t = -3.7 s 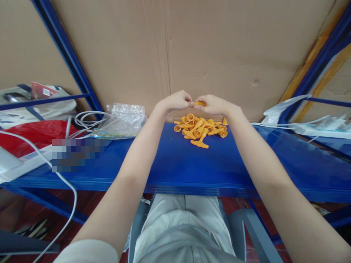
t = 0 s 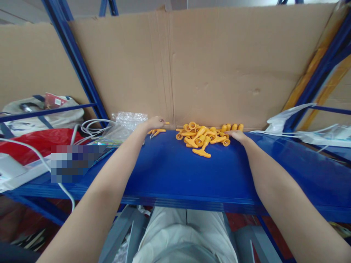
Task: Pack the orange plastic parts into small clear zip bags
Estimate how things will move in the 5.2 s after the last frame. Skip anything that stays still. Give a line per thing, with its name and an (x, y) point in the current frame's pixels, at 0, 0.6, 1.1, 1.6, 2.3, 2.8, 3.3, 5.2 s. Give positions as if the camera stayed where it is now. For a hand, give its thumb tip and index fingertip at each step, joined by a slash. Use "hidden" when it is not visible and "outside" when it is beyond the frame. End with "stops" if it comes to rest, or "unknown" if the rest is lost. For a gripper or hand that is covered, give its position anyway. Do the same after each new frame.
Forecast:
orange T-handle with metal screw: (164, 123) (159, 129) (161, 130) (164, 131) (162, 131) stops
orange corkscrew sleeve: hidden hidden hidden hidden hidden (222, 133) (207, 110) (206, 118)
left hand: (163, 123)/(165, 124) (158, 137)/(161, 132) (172, 130)/(172, 128) (164, 132)/(166, 132) (173, 129)/(177, 130) (203, 116)/(208, 117) (201, 113)/(205, 112) (203, 119)/(197, 122)
right hand: (225, 133)/(224, 133) (225, 132)/(225, 133) (221, 132)/(219, 131) (223, 132)/(222, 133) (223, 130)/(219, 131) (220, 137)/(219, 137) (202, 115)/(204, 115) (205, 122)/(203, 117)

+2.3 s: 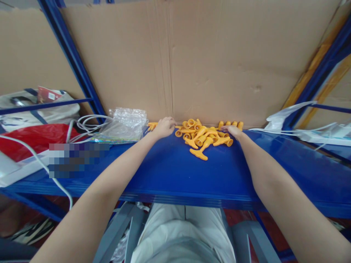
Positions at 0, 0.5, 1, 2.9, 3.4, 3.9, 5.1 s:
orange corkscrew sleeve: hidden (221, 130) (207, 107) (207, 115) (224, 119) (230, 129) (224, 128)
orange T-handle with metal screw: hidden hidden (201, 110) (197, 115) (185, 112) (160, 117) (157, 124)
left hand: (173, 126)/(177, 127) (203, 113)/(208, 114) (201, 110)/(205, 109) (203, 116)/(197, 119) (186, 114)/(185, 115) (157, 122)/(161, 120) (156, 130)/(158, 130)
right hand: (222, 127)/(218, 128) (219, 135)/(219, 135) (202, 112)/(204, 112) (205, 119)/(203, 114) (220, 121)/(224, 122) (221, 132)/(227, 134) (221, 132)/(225, 133)

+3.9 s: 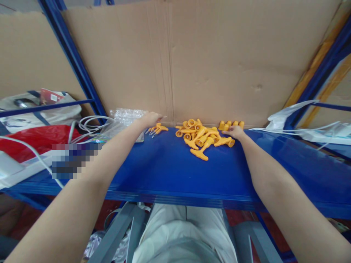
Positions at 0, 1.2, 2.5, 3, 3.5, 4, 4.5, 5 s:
orange T-handle with metal screw: (160, 118) (157, 124) stops
orange corkscrew sleeve: hidden hidden (216, 112) (216, 96) (210, 105) (212, 116) (209, 119) (208, 117)
orange T-handle with metal screw: hidden hidden (223, 131) (208, 119) (199, 109) (195, 113) (198, 120) (198, 121)
left hand: (157, 122)/(161, 121) (156, 130)/(159, 131) (185, 115)/(185, 114) (210, 112)/(210, 110) (201, 109)/(204, 108) (202, 118)/(203, 121) (201, 121)/(201, 125) (200, 121)/(200, 124)
right hand: (222, 132)/(228, 134) (222, 132)/(226, 133) (213, 117)/(219, 119) (207, 99)/(212, 103) (206, 103)/(211, 105) (206, 119)/(208, 120) (203, 121)/(205, 122) (203, 121)/(202, 122)

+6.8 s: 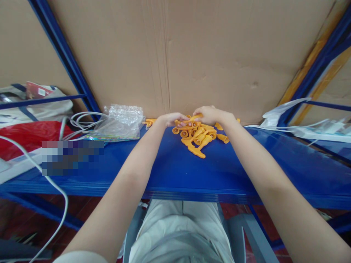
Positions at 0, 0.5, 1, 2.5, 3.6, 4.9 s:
orange corkscrew sleeve: (197, 117) (197, 113) (207, 110) (228, 125) (224, 125) (224, 125)
orange T-handle with metal screw: (182, 121) (181, 121) (177, 124) (165, 119) (161, 118) (160, 119)
left hand: (190, 121)/(189, 124) (191, 118)/(189, 121) (186, 118)/(184, 122) (164, 122)/(169, 120) (165, 126)/(165, 121) (160, 125)/(161, 124)
right hand: (196, 120)/(193, 118) (198, 116)/(194, 113) (207, 112)/(203, 108) (224, 129)/(228, 130) (224, 129)/(226, 130) (219, 129)/(220, 131)

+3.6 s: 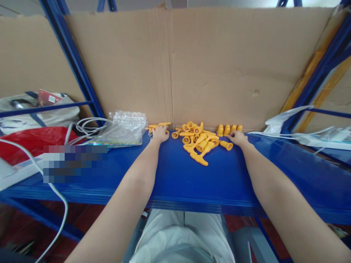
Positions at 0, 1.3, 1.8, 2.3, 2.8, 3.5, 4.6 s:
orange corkscrew sleeve: (228, 146) (228, 146) (228, 146) (225, 126) (217, 120) (208, 120) (206, 116)
orange T-handle with metal screw: hidden hidden hidden (214, 127) (200, 112) (195, 120) (191, 116)
left hand: (167, 132)/(168, 127) (162, 131)/(164, 129) (163, 131)/(162, 129) (176, 119)/(180, 116) (205, 115)/(205, 112) (195, 121)/(198, 120) (197, 112)/(195, 119)
right hand: (227, 135)/(228, 137) (221, 136)/(222, 137) (217, 143)/(217, 141) (221, 132)/(221, 133) (202, 117)/(202, 117) (204, 124)/(205, 124) (206, 121)/(205, 116)

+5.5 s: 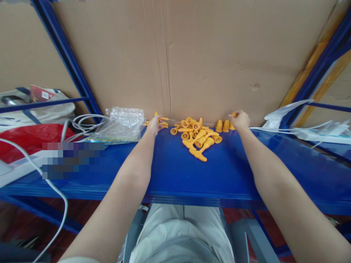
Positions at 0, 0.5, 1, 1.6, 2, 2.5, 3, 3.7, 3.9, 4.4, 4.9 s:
orange corkscrew sleeve: (235, 115) (234, 128) (233, 127) (232, 127) (232, 127) (232, 127) (232, 127) (232, 127) (232, 127) hidden hidden
orange T-handle with metal screw: (157, 118) (157, 117) (158, 116) (163, 120) (167, 122) (167, 123) hidden hidden hidden hidden hidden
orange T-shaped corkscrew with sleeve: (175, 131) (175, 131) (175, 131) (175, 131) (175, 131) (175, 131) (175, 131) (177, 130) (177, 124) (182, 106) (198, 107)
left hand: (163, 112)/(161, 116) (159, 115)/(161, 115) (160, 117)/(163, 116) (162, 125)/(162, 120) (164, 129)/(169, 128) (166, 128)/(169, 128) (172, 125)/(172, 129) (178, 129)/(175, 129) (178, 121)/(175, 121) (185, 108)/(184, 103) (202, 109)/(204, 100)
right hand: (229, 115)/(231, 115) (232, 132)/(233, 130) (232, 132)/(233, 132) (232, 132)/(232, 132) (232, 132)/(232, 132) (233, 132)/(232, 132) (234, 131)/(232, 132) (234, 118)/(232, 123) (231, 112)/(230, 116) (212, 99)/(216, 105) (192, 104)/(197, 106)

